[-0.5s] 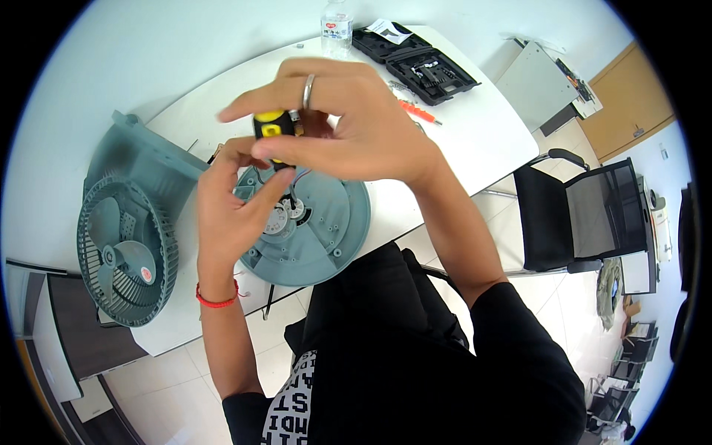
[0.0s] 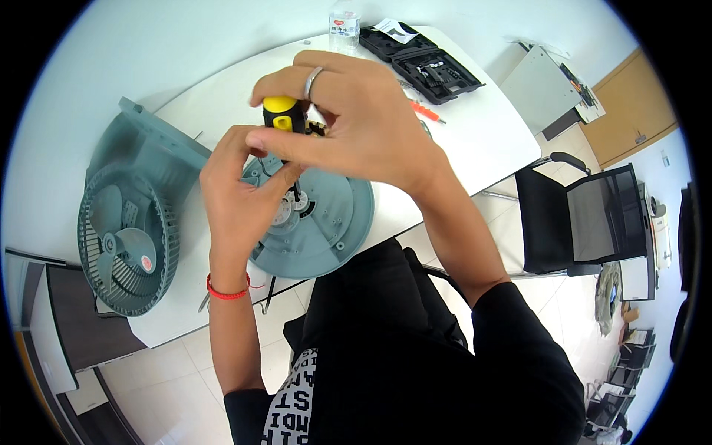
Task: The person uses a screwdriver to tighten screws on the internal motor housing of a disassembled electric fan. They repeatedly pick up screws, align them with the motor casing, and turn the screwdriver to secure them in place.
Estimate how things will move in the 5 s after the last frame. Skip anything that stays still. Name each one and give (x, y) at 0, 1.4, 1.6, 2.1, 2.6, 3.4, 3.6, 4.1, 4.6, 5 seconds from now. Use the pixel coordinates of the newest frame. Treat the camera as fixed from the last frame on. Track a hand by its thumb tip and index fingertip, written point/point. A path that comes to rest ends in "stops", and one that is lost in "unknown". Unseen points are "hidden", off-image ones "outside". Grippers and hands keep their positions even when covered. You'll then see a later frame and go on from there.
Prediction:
black and yellow screwdriver: (287, 147) (285, 152) (294, 135) (298, 140) (299, 137) (285, 150) (289, 138) (300, 132) (301, 163) (288, 168)
left hand: (295, 164)/(275, 139) (298, 167)/(289, 137) (300, 151)/(283, 127) (307, 156)/(291, 132) (303, 149)/(290, 127) (300, 169)/(293, 138) (304, 156)/(282, 129) (309, 149)/(290, 130) (271, 200)/(251, 167) (287, 230)/(260, 204)
right hand: (274, 134)/(262, 93) (283, 141)/(259, 87) (283, 118)/(296, 68) (274, 126)/(294, 85) (275, 113)/(292, 67) (278, 132)/(270, 104) (274, 120)/(287, 81) (278, 116)/(292, 77) (282, 151)/(285, 126) (246, 98)/(276, 114)

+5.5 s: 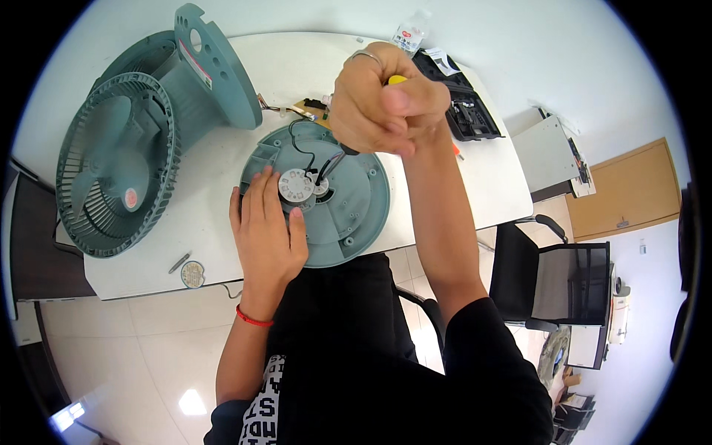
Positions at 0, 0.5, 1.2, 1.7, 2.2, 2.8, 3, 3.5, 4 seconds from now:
black and yellow screwdriver: (349, 149) (363, 126) (432, 95) (484, 158) (469, 142) (478, 193) (479, 208) (484, 222) (492, 240)
small silver screw: hidden hidden hidden hidden hidden (372, 165) (388, 177) (389, 193) (380, 212)
left hand: (294, 212)/(274, 176) (292, 209)/(274, 176) (282, 210)/(268, 175) (282, 210)/(265, 178) (279, 211)/(264, 179) (373, 195)/(356, 145) (386, 200)/(372, 161) (385, 212)/(375, 182) (368, 219)/(373, 204)
right hand: (382, 90)/(397, 121) (372, 49)/(355, 71) (478, 36)/(458, 57) (519, 159)/(516, 157) (504, 144)/(501, 142) (559, 202)/(559, 206) (562, 214)/(562, 218) (569, 226)/(570, 231) (581, 244)/(579, 247)

